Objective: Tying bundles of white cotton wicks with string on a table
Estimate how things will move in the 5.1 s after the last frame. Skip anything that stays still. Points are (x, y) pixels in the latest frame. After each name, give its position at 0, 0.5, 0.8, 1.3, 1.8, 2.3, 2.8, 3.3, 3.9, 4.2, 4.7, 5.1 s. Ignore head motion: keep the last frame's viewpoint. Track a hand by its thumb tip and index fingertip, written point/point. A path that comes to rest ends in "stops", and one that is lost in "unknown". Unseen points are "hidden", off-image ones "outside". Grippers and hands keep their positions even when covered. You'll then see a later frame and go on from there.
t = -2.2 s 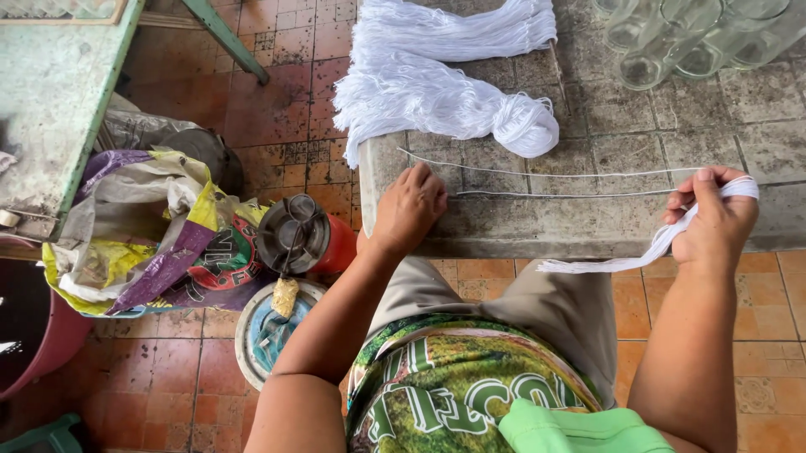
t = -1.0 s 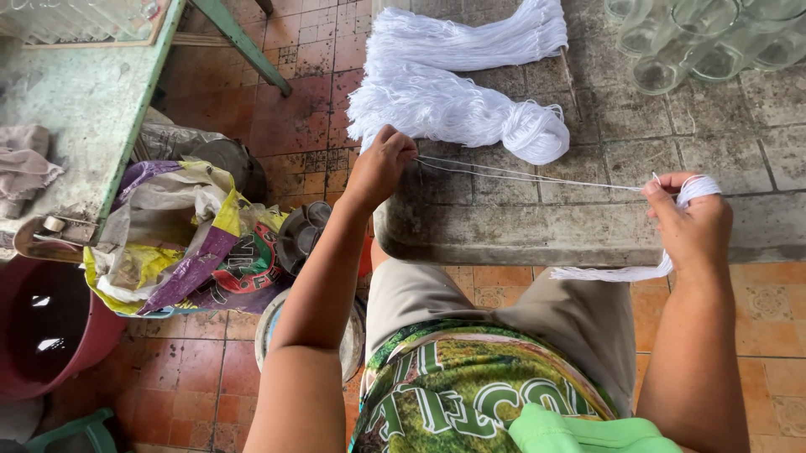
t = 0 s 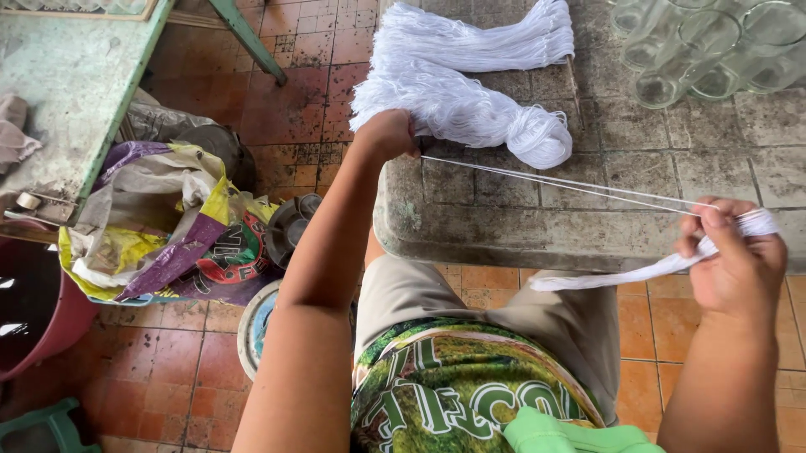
small bunch of knotted white wicks: (686, 257) (644, 195) (599, 229) (527, 267) (587, 234) (586, 236) (557, 257) (720, 256) (667, 216) (676, 211) (662, 211) (680, 225)
single white wick strand: (554, 182) (521, 196) (472, 183) (475, 187) (451, 196) (456, 201) (457, 203) (607, 248) hidden hidden hidden hidden
left hand: (414, 159)/(408, 143) (525, 143)/(537, 131) (560, 203)/(562, 190) (554, 224)/(554, 219) (543, 205)/(543, 200) (550, 211)/(550, 204) (551, 213)/(553, 213) (580, 236)/(598, 214) (564, 163)/(559, 160) (570, 168)/(568, 166) (575, 170)/(587, 143) (569, 188)/(573, 181)
right hand: (714, 214)/(715, 215) (587, 183)/(593, 185) (565, 195)/(569, 196) (540, 214)/(520, 199) (566, 203)/(565, 204) (584, 208)/(576, 213) (506, 281)/(505, 258) outside (582, 163)/(585, 148) (567, 169)/(572, 139) (557, 170)/(555, 172) (706, 215)/(699, 213)

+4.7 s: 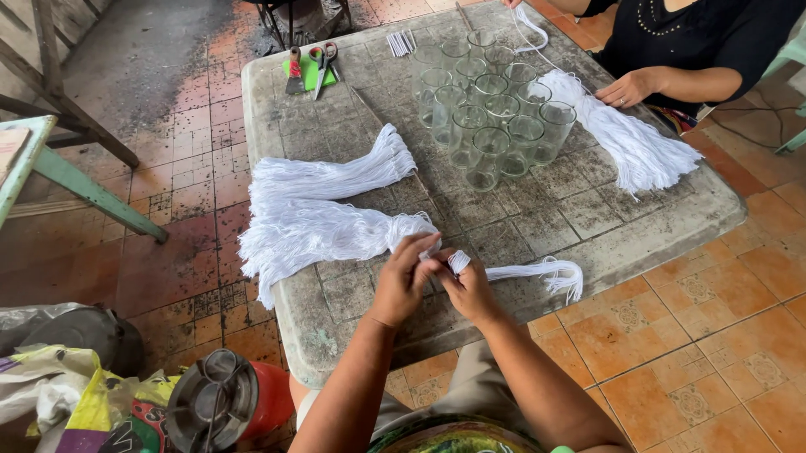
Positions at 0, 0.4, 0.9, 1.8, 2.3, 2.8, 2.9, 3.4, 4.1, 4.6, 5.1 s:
small bunch of knotted white wicks: (514, 271) (531, 276) (539, 265) (542, 265) (543, 264) (587, 287) (596, 275) (518, 301) (499, 314) (468, 309) (466, 314)
single white wick strand: hidden (486, 265) (437, 282) (442, 283) (448, 282) (458, 271) (465, 261) (384, 301) (370, 301) (429, 295) (420, 355)
left hand: (439, 261)/(440, 238) (444, 274)/(446, 266) (335, 305)/(332, 306) (335, 319)/(327, 317) (353, 324)/(347, 324) (325, 313)/(323, 311) (323, 307)/(319, 305) (436, 290)/(439, 262) (446, 314)/(446, 310) (419, 301)/(419, 296) (424, 308)/(422, 304)
right hand: (430, 262)/(430, 264) (542, 264)/(538, 263) (524, 248)/(527, 249) (526, 244)/(527, 247) (527, 243)/(527, 247) (592, 239)/(590, 238) (597, 231)/(596, 229) (433, 292)/(433, 294) (431, 303)/(429, 310) (439, 304)/(439, 303) (441, 304)/(444, 301)

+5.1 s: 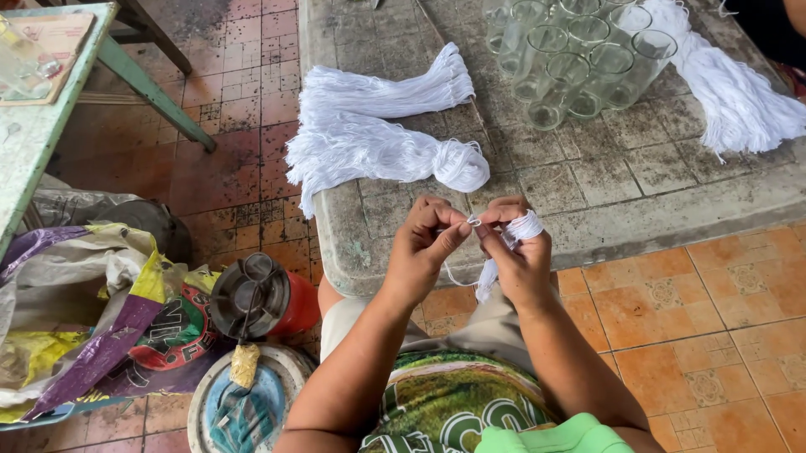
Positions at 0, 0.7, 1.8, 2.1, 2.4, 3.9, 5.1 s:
small bunch of knotted white wicks: (508, 239) (481, 259) (581, 216) (565, 203) (554, 200) (604, 215) (602, 268)
single white wick strand: (453, 271) (474, 234) hidden hidden hidden hidden hidden
single white wick strand: hidden hidden hidden hidden hidden (551, 180) (541, 235)
left hand: (466, 226)/(464, 222) (476, 222)/(476, 216) (446, 166)/(448, 159) (446, 170)/(448, 162) (452, 174)/(455, 163) (545, 250)/(543, 243) (505, 237)/(500, 231)
right hand: (484, 225)/(486, 223) (454, 287)/(448, 271) (509, 151)/(507, 140) (486, 165)/(485, 156) (471, 169)/(470, 162) (605, 192)/(603, 198) (594, 234)/(591, 237)

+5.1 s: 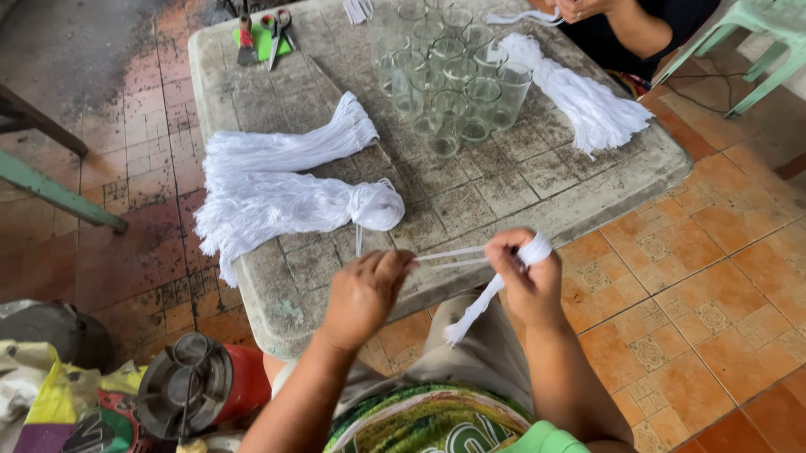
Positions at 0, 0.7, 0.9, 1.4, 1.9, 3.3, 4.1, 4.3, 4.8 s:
small bunch of knotted white wicks: (504, 276) (498, 261) (496, 264) (497, 266) (497, 267) (416, 296) (403, 307) (415, 283) (421, 279)
single white wick strand: (447, 258) (395, 247) (394, 248) (391, 248) (396, 245) (335, 269) (299, 279) (302, 283) (310, 287)
left hand: (416, 266)/(411, 262) (249, 266)/(246, 263) (260, 266)/(258, 263) (282, 270)/(278, 269) (295, 280)/(283, 276) (393, 263)/(393, 261) (371, 263)/(367, 261) (376, 267)/(375, 266) (384, 275)/(383, 272)
right hand: (489, 247)/(489, 250) (483, 206)/(486, 209) (482, 206)/(485, 211) (481, 207)/(485, 211) (485, 209)/(486, 209) (398, 260)/(405, 225) (395, 269)/(394, 268) (390, 264)/(392, 268) (401, 269)/(402, 272)

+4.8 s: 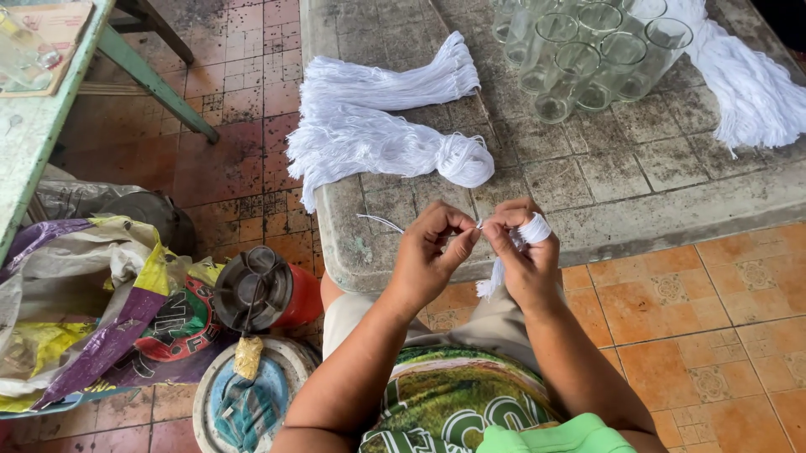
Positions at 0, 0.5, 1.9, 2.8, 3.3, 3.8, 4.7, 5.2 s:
small bunch of knotted white wicks: (514, 245) (479, 256) (545, 227) (584, 261) (589, 253) (587, 255) (642, 244) (594, 257)
single white wick strand: hidden hidden (468, 196) (515, 212) (477, 208) (478, 210) (510, 200) (478, 218)
left hand: (476, 232)/(474, 229) (477, 224)/(476, 223) (456, 177)/(464, 162) (438, 210)/(434, 216) (350, 213)/(347, 211) (374, 212)/(366, 212) (373, 213)/(371, 208) (468, 208)/(477, 195)
right hand: (495, 230)/(493, 233) (481, 283)/(466, 267) (469, 209)/(472, 208) (588, 204)/(588, 208) (588, 186)/(587, 191) (585, 186)/(585, 191) (659, 191)/(654, 187) (516, 215)/(519, 215)

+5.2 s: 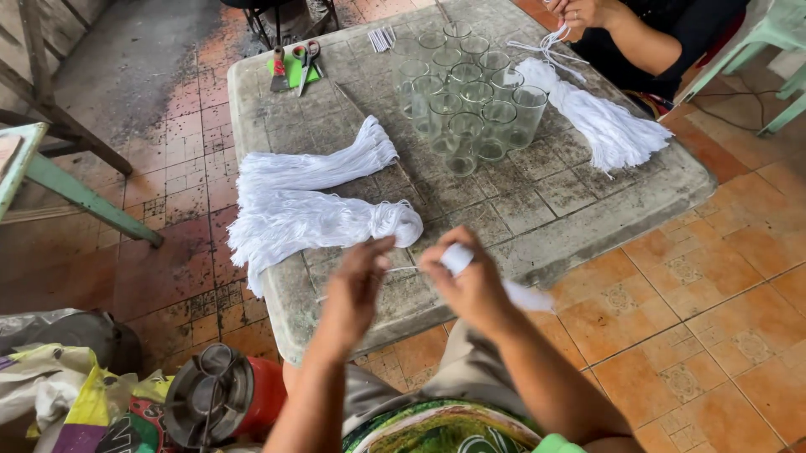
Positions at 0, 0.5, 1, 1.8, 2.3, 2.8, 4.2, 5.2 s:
small bunch of knotted white wicks: (497, 283) (444, 290) (422, 316) (438, 292) (437, 287) (414, 306) (486, 240) (468, 244)
single white wick strand: (397, 269) (341, 291) (340, 287) (343, 295) (341, 294) (331, 287) hidden hidden
left hand: (386, 263)/(393, 250) (411, 274)/(409, 276) (406, 274)/(408, 278) (406, 282)/(405, 285) (407, 280)/(404, 280) (403, 278)/(404, 274) (369, 264)/(373, 256) (374, 266)/(378, 258)
right hand: (428, 261)/(430, 260) (416, 269)/(414, 270) (408, 281)/(405, 277) (416, 282)/(419, 278) (431, 271)/(429, 277) (403, 334)/(402, 325) (424, 205)/(424, 198) (401, 233)/(404, 230)

